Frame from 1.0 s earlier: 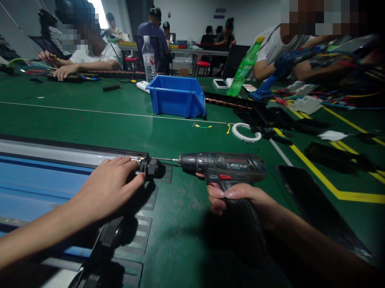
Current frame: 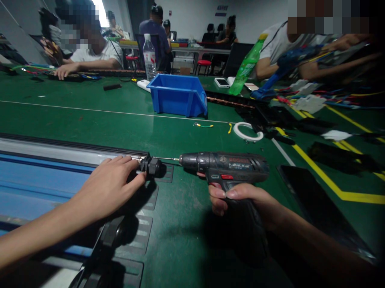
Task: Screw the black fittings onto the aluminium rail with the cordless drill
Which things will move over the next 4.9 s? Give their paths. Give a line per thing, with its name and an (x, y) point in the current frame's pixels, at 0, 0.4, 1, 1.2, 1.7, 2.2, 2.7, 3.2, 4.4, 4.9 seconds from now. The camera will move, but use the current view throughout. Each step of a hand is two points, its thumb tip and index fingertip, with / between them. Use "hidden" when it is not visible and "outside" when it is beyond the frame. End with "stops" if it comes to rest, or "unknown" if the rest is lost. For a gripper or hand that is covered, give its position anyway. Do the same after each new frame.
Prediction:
left hand: (146, 172)/(137, 179) (146, 172)/(137, 179) (146, 172)/(137, 178) (146, 172)/(137, 179) (146, 172)/(136, 179) (146, 172)/(137, 178) (147, 172)/(137, 178) (146, 172)/(137, 178) (146, 173)/(140, 172) (146, 173)/(140, 171)
right hand: (229, 194)/(214, 183) (229, 193)/(219, 188) (229, 194)/(218, 186) (230, 193)/(217, 184) (230, 193)/(218, 185) (230, 194)/(208, 176) (229, 193)/(209, 178) (229, 193)/(211, 180) (231, 193)/(221, 194) (232, 190)/(220, 193)

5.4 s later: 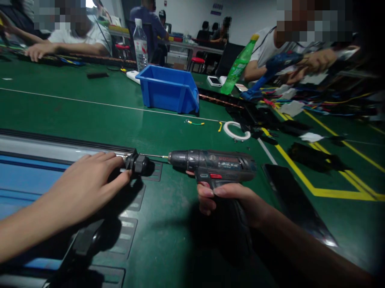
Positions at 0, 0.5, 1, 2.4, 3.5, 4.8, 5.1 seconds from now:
right hand: (215, 190)/(208, 192) (211, 187)/(199, 181) (216, 187)/(209, 190) (214, 187)/(198, 184) (214, 187)/(197, 183) (213, 187)/(195, 181) unknown

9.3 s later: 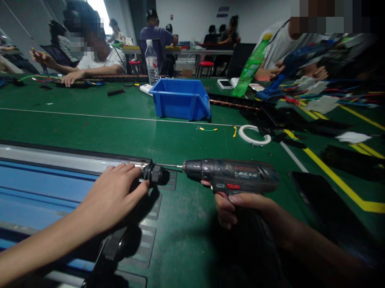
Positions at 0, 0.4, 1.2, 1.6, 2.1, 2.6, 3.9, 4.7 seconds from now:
right hand: (229, 197)/(209, 185) (229, 196)/(207, 182) (231, 196)/(207, 180) (232, 195)/(207, 179) (232, 196)/(209, 181) (231, 196)/(208, 181) (231, 195)/(205, 177) (230, 195)/(208, 182)

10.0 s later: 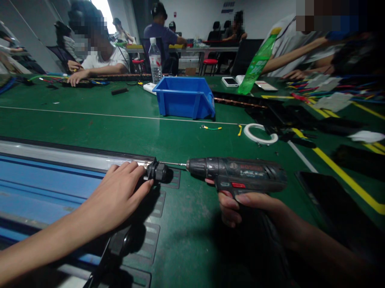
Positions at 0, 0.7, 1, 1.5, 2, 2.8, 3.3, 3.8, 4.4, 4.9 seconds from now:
right hand: (237, 195)/(211, 179) (236, 195)/(214, 182) (236, 194)/(213, 181) (237, 194)/(212, 180) (237, 195)/(211, 179) (237, 195)/(212, 181) (236, 196)/(216, 184) (235, 196)/(222, 194) (236, 197)/(213, 182) (240, 197)/(214, 181)

